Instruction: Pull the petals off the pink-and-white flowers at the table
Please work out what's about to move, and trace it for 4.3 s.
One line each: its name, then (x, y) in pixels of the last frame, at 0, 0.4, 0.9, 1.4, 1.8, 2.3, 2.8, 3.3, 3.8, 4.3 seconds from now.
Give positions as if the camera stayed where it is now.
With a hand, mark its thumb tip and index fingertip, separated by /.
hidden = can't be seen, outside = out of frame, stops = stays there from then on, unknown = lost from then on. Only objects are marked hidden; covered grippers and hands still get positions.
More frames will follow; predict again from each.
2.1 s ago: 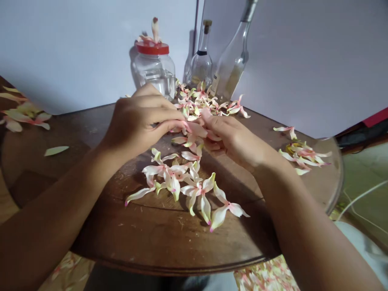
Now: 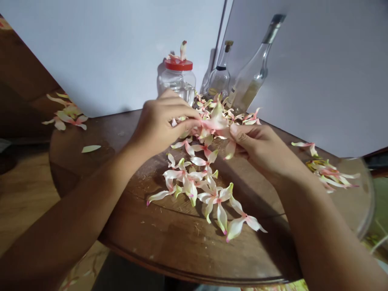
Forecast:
pink-and-white flower: (215, 125) (216, 134) (218, 136) (224, 132) (232, 112) (230, 126) (252, 112) (216, 135) (230, 155) hidden
left hand: (203, 122)/(201, 120) (208, 132)/(208, 132) (207, 132)/(207, 131) (212, 135)/(212, 135) (194, 104)/(194, 108) (210, 130)/(211, 118) (186, 101)/(184, 103) (210, 134)/(210, 130) (192, 158)/(193, 156) (200, 133)/(202, 135)
right hand: (230, 126)/(234, 153) (217, 133)/(212, 130) (217, 134)/(221, 147) (220, 128)/(226, 139) (245, 107)/(245, 121) (232, 118)/(236, 135) (266, 100)/(259, 125) (221, 127)/(223, 139) (227, 137)/(231, 154) (211, 141)/(214, 126)

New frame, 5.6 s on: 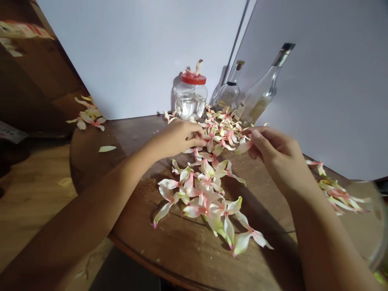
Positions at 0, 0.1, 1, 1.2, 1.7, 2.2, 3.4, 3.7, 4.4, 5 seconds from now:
pink-and-white flower: (246, 142) (244, 141) (243, 138) (229, 141) (227, 150) (223, 148) (226, 143) stops
pink-and-white flower: hidden hidden (203, 142) (208, 136) (208, 128) hidden hidden hidden hidden hidden
left hand: (205, 143)/(205, 142) (198, 150)/(201, 146) (207, 145)/(206, 128) (212, 148)/(213, 133) (213, 122)/(211, 121) (226, 147)/(227, 146) (222, 144)/(222, 145) (222, 137)/(221, 138) (216, 136)/(213, 138) (222, 144)/(225, 145)
right hand: (253, 131)/(242, 138) (249, 133)/(243, 134) (246, 138)/(250, 128) (236, 147)/(236, 141) (233, 146)/(235, 148) (226, 148)/(228, 151) (229, 145)/(223, 151) (229, 143)/(233, 150) (236, 137)/(238, 151) (226, 148)/(226, 159)

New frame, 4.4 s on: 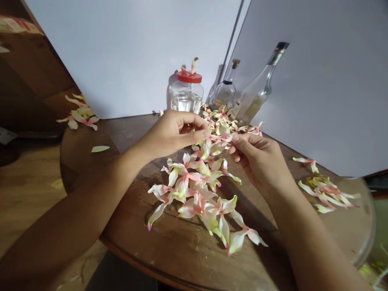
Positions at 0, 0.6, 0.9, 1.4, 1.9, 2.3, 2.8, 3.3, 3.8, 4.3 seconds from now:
pink-and-white flower: (223, 142) (220, 143) (225, 140) (233, 133) (228, 170) hidden hidden hidden hidden hidden
pink-and-white flower: hidden hidden hidden hidden hidden hidden (210, 147) (241, 130) (248, 131) (248, 134)
left hand: (211, 135)/(208, 137) (217, 143)/(220, 144) (216, 139)/(221, 141) (199, 111)/(198, 111) (180, 100)/(177, 111) (201, 147)/(204, 146) (200, 151)/(203, 152) (199, 150)/(195, 155) (198, 155)/(199, 153) (203, 151)/(203, 150)
right hand: (231, 136)/(233, 150) (221, 147)/(221, 158) (223, 146)/(227, 158) (235, 141)/(243, 159) (240, 140)/(234, 160) (210, 154)/(210, 151) (218, 142)/(221, 146) (245, 129)/(246, 131) (252, 126)/(249, 130) (249, 131)/(248, 135)

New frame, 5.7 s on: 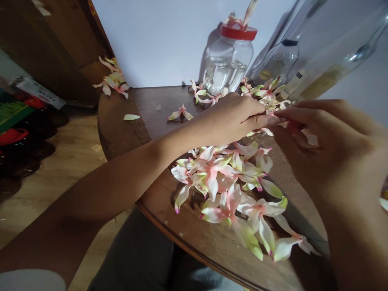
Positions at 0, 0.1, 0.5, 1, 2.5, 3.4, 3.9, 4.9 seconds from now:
pink-and-white flower: (291, 126) (291, 125) (285, 123) (280, 115) (292, 111) (282, 118) (295, 123) (297, 142)
left hand: (278, 119)/(250, 134) (276, 120)/(250, 135) (269, 118)/(247, 134) (272, 118)/(247, 127) (274, 118)/(279, 107) (276, 116)/(285, 116) (292, 125)/(288, 125) (294, 139)/(292, 144)
right hand: (278, 127)/(277, 119) (277, 128)/(276, 119) (274, 131)/(275, 112) (274, 128)/(269, 130) (297, 119)/(283, 134) (289, 121)/(270, 137) (298, 122)/(288, 143) (316, 120)/(294, 152)

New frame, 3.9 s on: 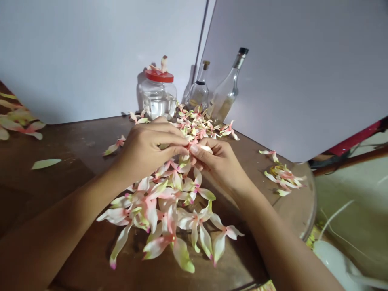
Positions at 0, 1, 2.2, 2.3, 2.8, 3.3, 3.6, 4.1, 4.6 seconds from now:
pink-and-white flower: (193, 147) (194, 161) (184, 157) (187, 155) (137, 108) (170, 134) (177, 138) (184, 157) (188, 151)
left hand: (191, 149)/(190, 148) (189, 161)/(187, 165) (187, 149)/(180, 163) (185, 149)/(176, 162) (152, 113)/(157, 120) (177, 136)/(170, 145) (179, 136)/(173, 146) (187, 157)/(184, 148) (188, 149)/(188, 144)
right hand: (191, 147)/(195, 161) (199, 145)/(199, 167) (194, 150)/(214, 166) (200, 148)/(217, 164) (234, 121)/(240, 146) (215, 133)/(212, 131) (221, 152)/(215, 153) (193, 164)/(183, 165) (191, 152)/(187, 165)

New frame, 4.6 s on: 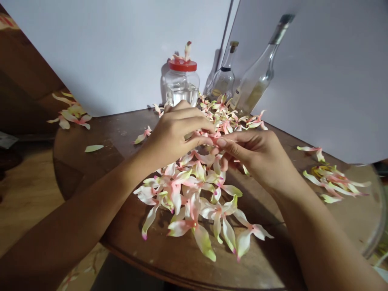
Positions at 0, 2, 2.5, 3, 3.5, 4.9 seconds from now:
pink-and-white flower: hidden (243, 160) (225, 134) (215, 131) (220, 130) (216, 135)
left hand: (213, 139)/(213, 134) (201, 136)/(204, 132) (221, 153)/(232, 125) (216, 137)/(221, 123) (217, 137)/(218, 127) (215, 137)/(224, 128)
right hand: (218, 141)/(213, 155) (234, 157)/(233, 155) (224, 147)/(228, 145) (215, 143)/(219, 156) (220, 137)/(229, 152) (214, 140)/(215, 147)

